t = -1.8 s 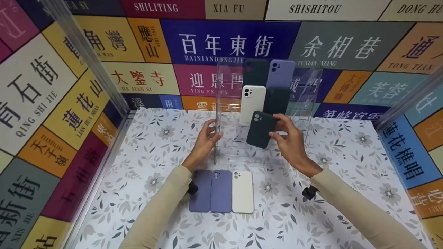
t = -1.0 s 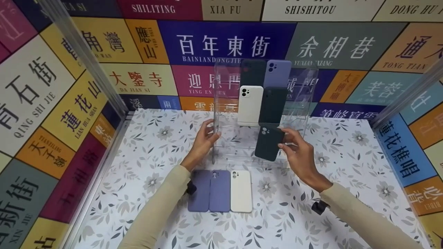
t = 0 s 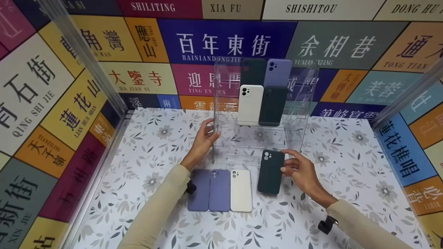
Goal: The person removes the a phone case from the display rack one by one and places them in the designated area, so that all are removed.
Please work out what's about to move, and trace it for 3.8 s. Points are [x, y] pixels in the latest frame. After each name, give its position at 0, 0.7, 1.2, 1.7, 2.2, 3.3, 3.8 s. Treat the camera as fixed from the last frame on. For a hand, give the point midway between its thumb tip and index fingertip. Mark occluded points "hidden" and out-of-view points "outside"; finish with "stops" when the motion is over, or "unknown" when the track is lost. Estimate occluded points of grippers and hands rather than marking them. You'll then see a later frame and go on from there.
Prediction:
dark green phone case: [271, 172] [267, 187] [266, 190] [263, 191] [262, 192] stops
right hand: [285, 157] [280, 169] [276, 173] [273, 174] [273, 175] [272, 175] [281, 161]

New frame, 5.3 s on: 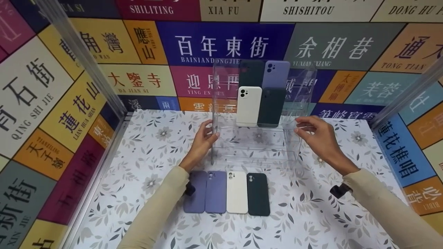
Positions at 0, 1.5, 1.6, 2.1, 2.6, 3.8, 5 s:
dark green phone case: [271, 107] [271, 107] [271, 107] [272, 107] [272, 110] [281, 116] [284, 157]
right hand: [298, 122] [287, 94] [287, 95] [285, 95] [286, 98] [299, 106] [300, 146]

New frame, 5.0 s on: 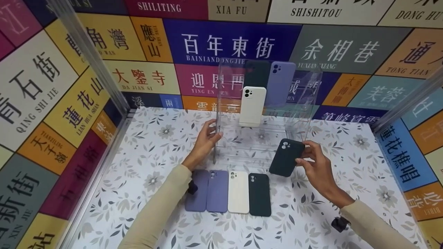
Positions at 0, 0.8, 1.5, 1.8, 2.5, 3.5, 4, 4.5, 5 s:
dark green phone case: [287, 158] [286, 180] [285, 194] [282, 195] stops
right hand: [303, 148] [301, 167] [296, 176] [292, 178] [290, 179] [296, 159] [297, 143] [296, 126] [282, 114]

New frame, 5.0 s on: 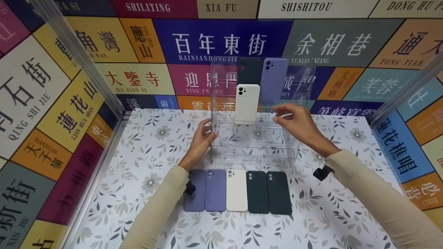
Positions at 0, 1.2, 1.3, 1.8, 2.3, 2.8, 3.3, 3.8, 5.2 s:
white phone case: [247, 104] [247, 104] [247, 104] [247, 106] [251, 106] [267, 107] [277, 129] [288, 145] [306, 181]
right hand: [277, 111] [260, 89] [259, 90] [260, 96] [265, 95] [285, 98] [294, 120] [305, 135] [321, 166]

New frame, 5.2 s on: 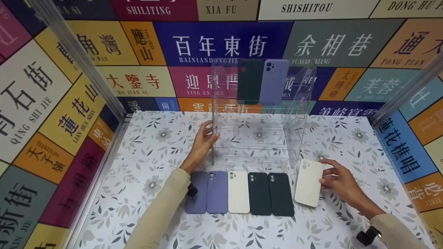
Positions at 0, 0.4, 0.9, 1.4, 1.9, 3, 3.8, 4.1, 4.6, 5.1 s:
white phone case: [309, 183] [305, 191] [303, 193] stops
right hand: [324, 167] [317, 173] [312, 176] [312, 174] [324, 147] [315, 100] [295, 75] [293, 69] [290, 65] [289, 67]

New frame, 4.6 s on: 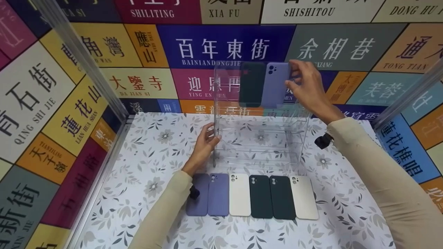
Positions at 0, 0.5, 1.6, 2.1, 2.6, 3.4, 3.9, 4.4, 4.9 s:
purple phone case: [276, 85] [276, 86] [285, 101] [285, 118] [287, 132] [296, 150] [300, 167] [305, 181] [313, 189]
right hand: [292, 68] [291, 71] [304, 89] [303, 106] [304, 119] [311, 135] [314, 150] [319, 162] [325, 169]

